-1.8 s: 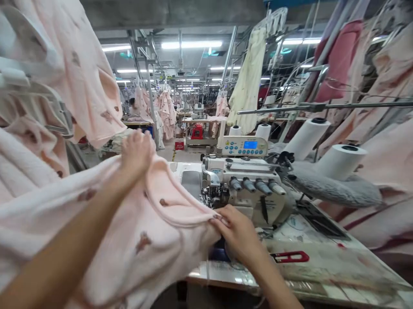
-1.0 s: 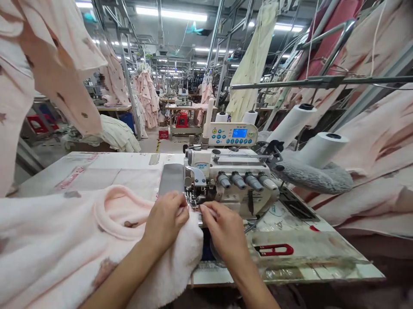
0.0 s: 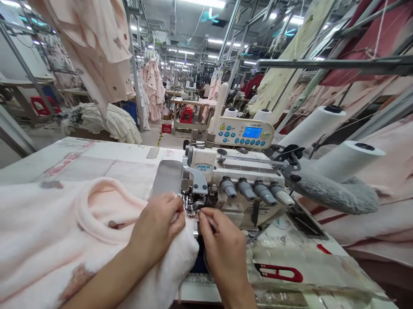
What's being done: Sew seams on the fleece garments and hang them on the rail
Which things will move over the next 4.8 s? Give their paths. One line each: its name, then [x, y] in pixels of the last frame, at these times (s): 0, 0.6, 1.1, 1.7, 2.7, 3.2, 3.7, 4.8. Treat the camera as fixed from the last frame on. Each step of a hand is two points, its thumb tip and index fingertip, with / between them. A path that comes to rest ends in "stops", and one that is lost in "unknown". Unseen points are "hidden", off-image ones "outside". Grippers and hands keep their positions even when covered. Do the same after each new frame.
pink fleece top with bear print: [81, 240] [69, 250] [68, 255] [83, 237] [93, 232] [85, 237] [65, 263] [54, 277]
left hand: [178, 210]/[177, 219] [178, 207]/[178, 216] [178, 209]/[178, 212] [178, 232]/[193, 220] [163, 226]/[194, 219] [168, 231]/[196, 222] [169, 296]/[190, 278] outside
right hand: [204, 215]/[197, 215] [210, 243]/[212, 231] [189, 251]/[189, 264] [190, 254]/[186, 253] [194, 239]/[187, 244] [191, 253]/[187, 245] [189, 297]/[182, 302] [202, 307]/[195, 297]

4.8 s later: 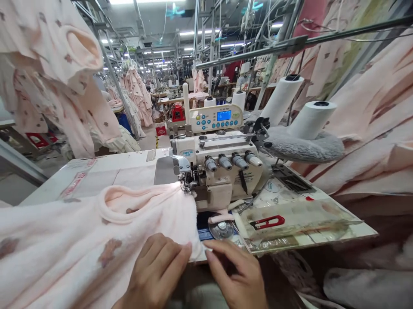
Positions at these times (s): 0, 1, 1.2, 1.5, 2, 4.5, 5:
pink fleece top with bear print: [97, 245] [107, 224] [98, 223] [83, 232] [5, 299] [69, 65] [69, 65]
left hand: [181, 258]/[192, 250] [171, 171]/[171, 169] [169, 166]/[170, 165] [167, 157]/[164, 156] [135, 213]/[142, 220] unknown
right hand: [204, 251]/[199, 247] [198, 209]/[190, 207] [196, 198]/[191, 196] [192, 221]/[187, 215] [179, 220]/[174, 231] outside outside/[113, 249]

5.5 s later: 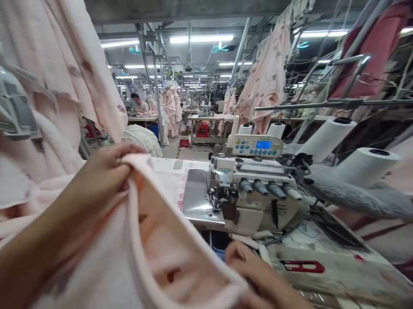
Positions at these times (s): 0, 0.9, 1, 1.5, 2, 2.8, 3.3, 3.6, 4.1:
pink fleece top with bear print: [123, 240] [139, 212] [141, 211] [144, 207] [148, 206] [152, 208] [155, 207] [156, 206] [150, 211]
left hand: [131, 165]/[145, 154] [209, 205]/[210, 211] [209, 204]/[211, 210] [209, 202]/[210, 209] [208, 201]/[210, 206] [210, 222]/[222, 210] [207, 219]/[223, 210] [204, 222]/[226, 211] [209, 246]/[217, 244]
right hand: [227, 265]/[218, 264] [227, 207]/[227, 214] [228, 206]/[227, 213] [229, 205]/[228, 210] [223, 228]/[220, 235] [225, 225]/[222, 241] [226, 221]/[217, 233] [227, 218]/[225, 238] [219, 256]/[212, 255]

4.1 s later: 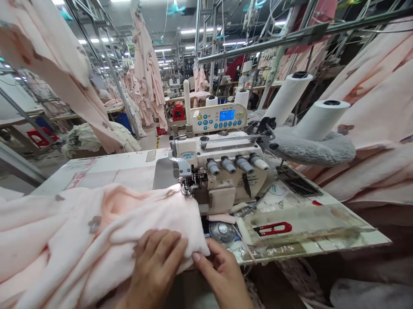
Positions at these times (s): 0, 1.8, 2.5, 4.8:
pink fleece top with bear print: [94, 236] [111, 224] [67, 241] outside
left hand: [177, 251]/[187, 245] [172, 171]/[172, 173] [155, 164]/[151, 167] unknown
right hand: [193, 253]/[188, 253] [199, 208]/[194, 206] [186, 241]/[180, 238] outside

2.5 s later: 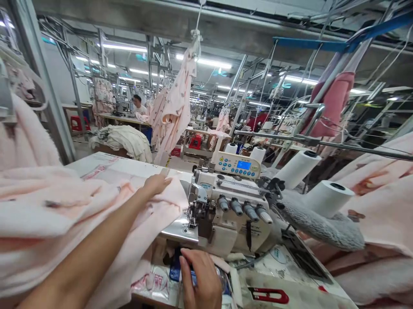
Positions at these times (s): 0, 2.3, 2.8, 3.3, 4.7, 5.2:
pink fleece top with bear print: [77, 219] [55, 68] stops
pink fleece top with bear print: hidden outside outside [11, 289] [117, 224] [111, 221]
left hand: [173, 180]/[167, 182] outside outside/[51, 265] [96, 172]/[104, 174] [185, 218]/[186, 223] [185, 216]/[186, 220]
right hand: [186, 260]/[180, 256] outside unknown

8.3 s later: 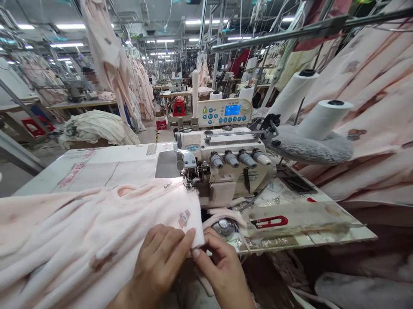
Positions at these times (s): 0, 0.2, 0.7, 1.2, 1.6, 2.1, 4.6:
pink fleece top with bear print: [94, 236] [94, 236] [95, 238] [111, 223] [106, 220] [66, 241] outside
left hand: [183, 245]/[194, 233] [184, 245]/[195, 237] [174, 183]/[173, 178] [173, 168]/[172, 168] [170, 156]/[171, 154] [133, 168]/[134, 175] unknown
right hand: [193, 248]/[192, 257] [202, 246]/[198, 241] [205, 240]/[195, 239] [201, 210]/[193, 208] [202, 203]/[198, 198] [182, 232]/[177, 223] unknown

